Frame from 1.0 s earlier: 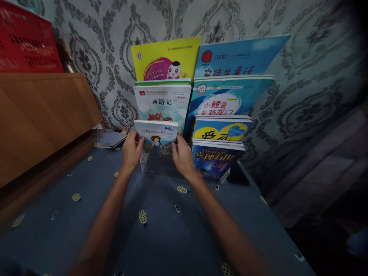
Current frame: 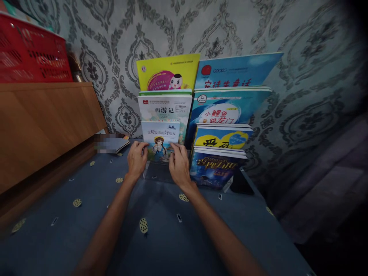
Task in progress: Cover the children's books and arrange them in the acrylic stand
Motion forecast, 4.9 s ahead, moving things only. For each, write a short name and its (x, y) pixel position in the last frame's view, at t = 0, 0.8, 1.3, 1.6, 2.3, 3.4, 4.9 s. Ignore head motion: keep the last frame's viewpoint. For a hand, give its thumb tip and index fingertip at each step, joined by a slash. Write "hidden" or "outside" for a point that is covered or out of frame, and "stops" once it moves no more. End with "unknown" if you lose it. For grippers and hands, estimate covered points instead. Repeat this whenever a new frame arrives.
left hand: (145, 147)/(150, 145) (144, 146)/(147, 142) (143, 146)/(147, 142) (144, 147)/(148, 142) (145, 145)/(147, 138) (143, 134)/(143, 141) unknown

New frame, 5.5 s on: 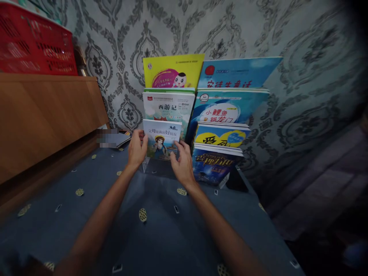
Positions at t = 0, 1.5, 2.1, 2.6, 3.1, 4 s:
plain gray-blue notebook: (116, 139) (116, 139) (117, 138) (114, 137) (113, 139) (107, 167)
right hand: (172, 152)/(171, 141) (149, 193)/(141, 192) (148, 195)/(141, 195) stops

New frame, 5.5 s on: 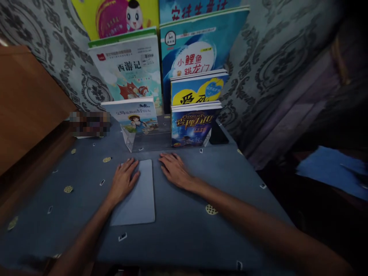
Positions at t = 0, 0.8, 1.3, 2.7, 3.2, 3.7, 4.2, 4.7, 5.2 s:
plain gray-blue notebook: (136, 192) (184, 201) (190, 206) (188, 205) (187, 204) (189, 201) (189, 192) (187, 179) (185, 182)
left hand: (137, 172)/(139, 162) (166, 172)/(172, 161) (170, 171)/(173, 167) (189, 174)/(200, 168) (190, 175)/(201, 170) (210, 225)/(211, 195) (209, 235)/(213, 197) (207, 212)/(208, 183) (198, 170)/(197, 158)
right hand: (162, 167)/(157, 162) (175, 187)/(167, 179) (179, 183)/(171, 172) (198, 149)/(193, 150) (197, 149)/(192, 151) (194, 155)/(189, 156) (206, 144)/(199, 148) (203, 148)/(196, 150) (200, 155)/(191, 151)

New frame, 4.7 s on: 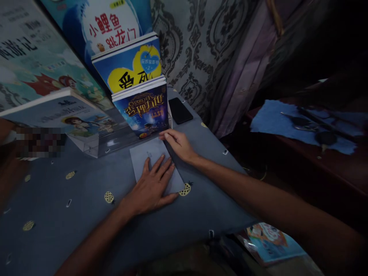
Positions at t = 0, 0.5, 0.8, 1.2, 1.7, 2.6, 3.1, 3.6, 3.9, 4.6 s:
left hand: (179, 195)/(177, 166) (165, 157)/(163, 144) (164, 154)/(164, 143) (173, 182)/(182, 177) (155, 168)/(160, 160) (132, 157)/(138, 153) (132, 157)/(138, 152) (134, 157)/(141, 152) (155, 151)/(162, 143) (131, 189)/(148, 178)
right hand: (162, 133)/(158, 136) (165, 140)/(156, 139) (166, 141)/(156, 138) (163, 144)/(156, 139) (163, 146)/(156, 140) (139, 196)/(133, 193) (147, 210)/(136, 197) (161, 194)/(152, 181) (161, 197)/(153, 183) (165, 201)/(154, 183)

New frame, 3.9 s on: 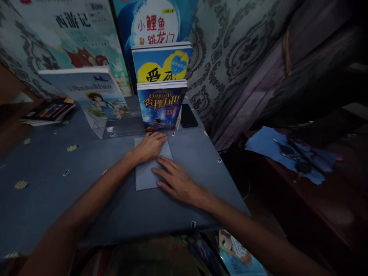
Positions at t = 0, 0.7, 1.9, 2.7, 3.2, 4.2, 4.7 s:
plain gray-blue notebook: (153, 163) (153, 161) (147, 149) (149, 165) stops
left hand: (159, 144)/(166, 139) (130, 172)/(147, 166) (128, 141)/(130, 139) (133, 151)/(131, 146) (133, 151)/(134, 144) (150, 145)/(159, 139) (155, 158)/(166, 156)
right hand: (157, 184)/(152, 170) (159, 189)/(152, 171) (160, 158)/(155, 153) (160, 165)/(159, 149) (148, 154)/(148, 151) (163, 139)/(157, 137) (163, 141)/(158, 140)

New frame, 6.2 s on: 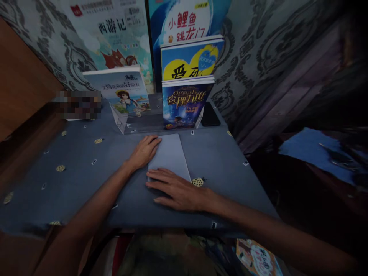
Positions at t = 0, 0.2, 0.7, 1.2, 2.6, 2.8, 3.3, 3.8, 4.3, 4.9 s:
plain gray-blue notebook: (168, 159) (165, 161) (167, 162) (167, 162) (148, 142) (140, 135) (131, 119) (115, 80) (111, 71) (120, 85)
left hand: (156, 145)/(162, 140) (155, 145)/(157, 138) (151, 141)/(152, 133) (157, 151)/(160, 138) (136, 145)/(143, 135) (131, 139)/(136, 131) (124, 124)/(121, 114) unknown
right hand: (154, 201)/(145, 185) (166, 171)/(161, 159) (171, 157)/(168, 146) (172, 156)/(169, 146) (159, 133)/(160, 135) (154, 129)/(154, 129) (143, 113)/(141, 111) (135, 81)/(133, 76) (135, 73)/(131, 64) (141, 85)/(136, 84)

